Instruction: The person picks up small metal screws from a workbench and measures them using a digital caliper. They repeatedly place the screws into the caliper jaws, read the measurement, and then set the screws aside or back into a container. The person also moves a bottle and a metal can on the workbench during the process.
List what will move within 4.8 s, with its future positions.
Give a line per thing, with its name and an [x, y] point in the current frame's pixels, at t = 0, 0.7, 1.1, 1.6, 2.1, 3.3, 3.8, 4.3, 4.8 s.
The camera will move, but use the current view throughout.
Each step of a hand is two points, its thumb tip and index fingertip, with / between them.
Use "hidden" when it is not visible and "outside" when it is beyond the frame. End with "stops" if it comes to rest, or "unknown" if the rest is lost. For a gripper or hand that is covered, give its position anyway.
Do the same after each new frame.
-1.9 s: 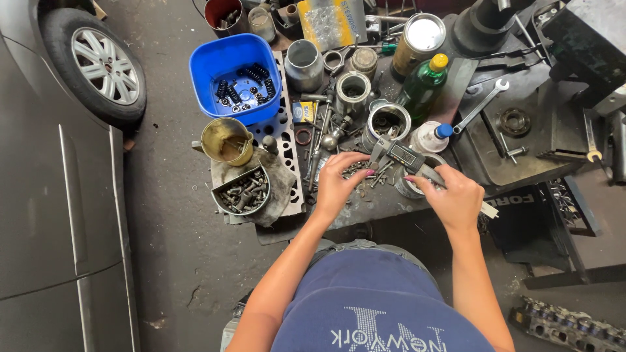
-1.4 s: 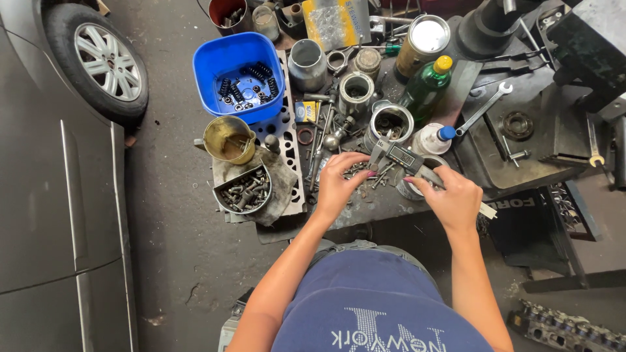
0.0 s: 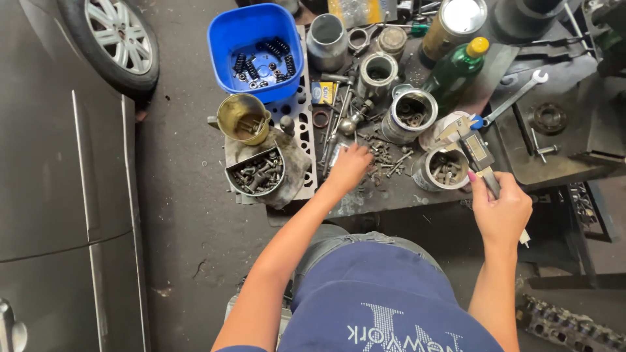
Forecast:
digital caliper: [478, 154] [488, 166] [495, 168] [498, 167] [487, 165] [464, 162] [465, 164] [463, 167] [459, 170]
small metal screw: hidden hidden [373, 156] [460, 161] [413, 152] [430, 158] [431, 161] [427, 168] [421, 170]
left hand: [369, 168]/[367, 161] [362, 174]/[372, 172] [373, 155]/[377, 149] [451, 164]/[459, 160] [416, 141]/[423, 145] [428, 161]/[430, 150] [425, 161]/[430, 153] [425, 163]/[431, 156] [420, 176]/[423, 156]
right hand: [472, 174]/[489, 185] [482, 189]/[497, 200] [487, 190]/[502, 200] [490, 190]/[505, 201] [482, 188]/[498, 196] [460, 186]/[470, 192] [464, 189]/[475, 195] [462, 190]/[486, 195] [457, 191]/[484, 197]

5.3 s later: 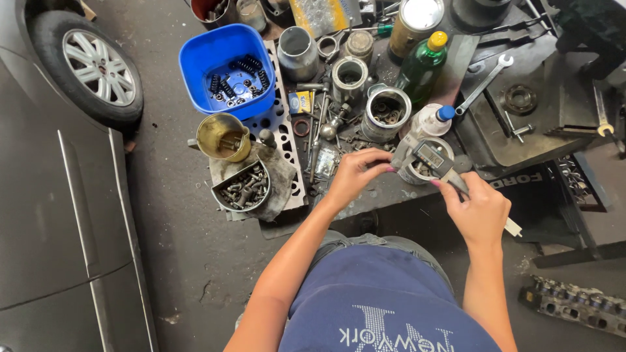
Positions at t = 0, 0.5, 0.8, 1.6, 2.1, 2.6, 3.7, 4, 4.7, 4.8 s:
digital caliper: [434, 160] [441, 142] [443, 143] [482, 159] [484, 160] [474, 158] [458, 157] [440, 157] [429, 158] [429, 158]
small metal screw: [393, 164] [221, 142] hidden hidden hidden hidden hidden hidden hidden hidden
small metal screw: hidden hidden hidden hidden hidden hidden [349, 140] [373, 144] [393, 158] [394, 158]
left hand: [392, 168]/[396, 159] [217, 145]/[211, 142] [278, 152]/[292, 141] [407, 172]/[407, 162] [356, 153]/[351, 151] [334, 165]/[339, 163] [347, 142]/[353, 138] [373, 152]/[378, 142] [394, 166]/[396, 158] [394, 165]/[395, 158]
right hand: [438, 180]/[463, 188] [439, 165]/[457, 174] [441, 166]/[459, 176] [475, 182]/[491, 194] [477, 186]/[494, 196] [469, 181]/[486, 193] [455, 182]/[471, 190] [438, 182]/[454, 186] [430, 183]/[447, 185] [430, 184]/[448, 186]

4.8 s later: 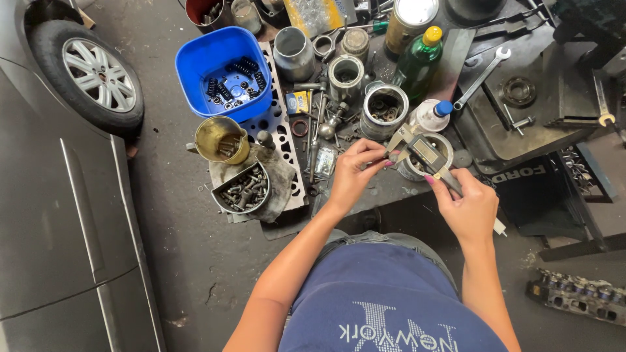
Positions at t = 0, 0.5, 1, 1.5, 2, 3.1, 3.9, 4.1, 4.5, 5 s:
digital caliper: [427, 154] [431, 156] [431, 157] [426, 158] [425, 163] [429, 148] [452, 145] [467, 146] [494, 161] [493, 181]
small metal screw: [391, 154] [392, 161] [392, 162] [388, 162] [386, 169] [252, 139] hidden hidden hidden hidden
left hand: [391, 162]/[392, 154] [391, 165]/[393, 157] [391, 166]/[392, 158] [390, 166]/[388, 159] [391, 172]/[391, 163] [251, 140]/[250, 135] [270, 129]/[276, 127] [379, 142]/[386, 140] [386, 138]/[381, 141] [352, 138]/[356, 134]
right hand: [429, 179]/[447, 181] [434, 179]/[459, 180] [432, 180]/[460, 183] [429, 181]/[453, 180] [428, 185]/[454, 184] [431, 171]/[454, 178] [453, 170]/[470, 176] [460, 169]/[479, 180] [485, 182]/[503, 196] [486, 203]/[503, 216]

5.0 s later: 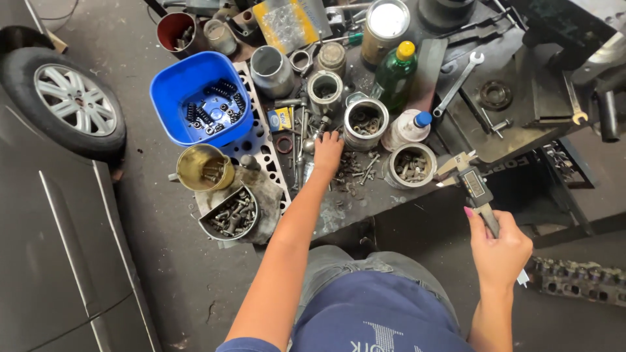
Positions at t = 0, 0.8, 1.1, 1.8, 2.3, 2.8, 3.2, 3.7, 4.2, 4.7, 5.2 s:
digital caliper: [475, 188] [461, 170] [469, 169] [453, 171] [416, 159] [418, 157] [473, 151] [476, 158] [484, 162] [503, 168] [506, 186]
left hand: [336, 148]/[339, 144] [421, 171]/[420, 163] [393, 181]/[396, 172] [336, 159]/[336, 160] [368, 165]/[372, 162] [373, 162]/[379, 162] [420, 170]/[416, 153] [351, 173]/[340, 170] [407, 173]/[406, 161] [365, 151]/[366, 151] [362, 160]/[366, 160]
right hand: [470, 210]/[488, 222] [457, 192]/[477, 203] [462, 192]/[481, 204] [450, 194]/[469, 203] [413, 184]/[430, 187] [416, 181]/[428, 187] [466, 173]/[472, 187] [469, 181]/[476, 196] [476, 186]/[483, 199] [493, 193]/[498, 205] [495, 208]/[502, 226]

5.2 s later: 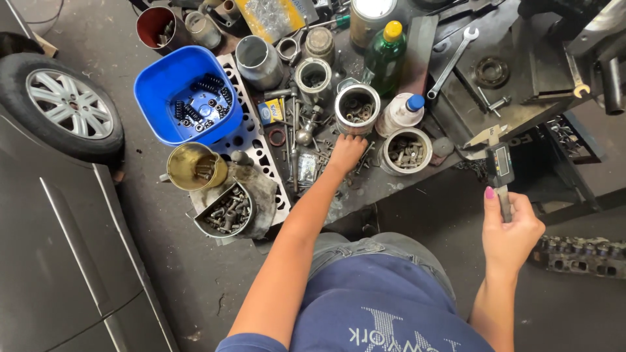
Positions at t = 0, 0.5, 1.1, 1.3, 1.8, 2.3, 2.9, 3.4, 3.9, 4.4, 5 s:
digital caliper: [501, 165] [458, 163] [477, 98] [477, 93] [459, 96] [459, 96] [459, 96] [459, 96] [459, 96] [459, 96] [469, 98]
left hand: [357, 147]/[360, 146] [346, 138]/[345, 135] [322, 203]/[323, 200] [318, 210]/[320, 207] [320, 211]/[320, 208] [332, 205]/[332, 203] [320, 202]/[320, 199] [320, 199]/[321, 197] [325, 203]/[326, 199] [320, 182]/[324, 161] [349, 188]/[359, 181]
right hand: [490, 189]/[498, 207] [454, 192]/[465, 196] [478, 123]/[496, 113] [480, 117]/[494, 115] [485, 120]/[496, 117] [456, 143]/[464, 130] [333, 197]/[333, 183] [396, 148]/[402, 141] [336, 175]/[336, 162] [334, 180]/[332, 173] [496, 134]/[507, 120]

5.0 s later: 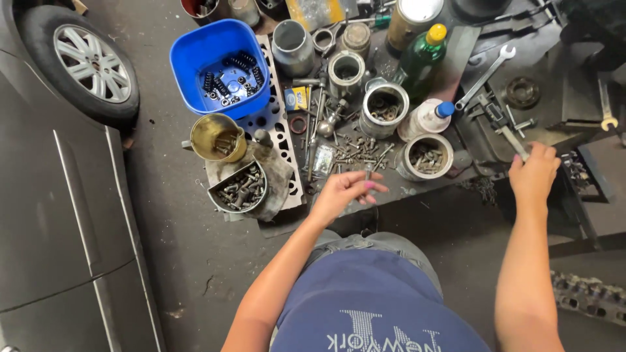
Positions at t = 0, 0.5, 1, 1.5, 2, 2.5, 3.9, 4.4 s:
digital caliper: [496, 117] [499, 118] [501, 120] [483, 123] [441, 140] [423, 153] [416, 157] [466, 133]
silver hex-head bolt: [369, 177] [380, 195] [385, 204] [389, 193] [375, 161] [386, 164] [381, 167] [219, 136]
left hand: [372, 183]/[382, 179] [376, 197]/[385, 192] [389, 207]/[396, 205] [392, 199]/[404, 198] [379, 171]/[389, 165] [386, 172]/[386, 160] [376, 172]/[378, 162] [217, 142]/[213, 144]
right hand: [518, 157]/[531, 144] [518, 167]/[534, 152] [505, 147]/[518, 149] [476, 167]/[473, 155] [439, 168]/[445, 174] [426, 181]/[441, 172] [424, 180]/[454, 185] [460, 160]/[483, 167]

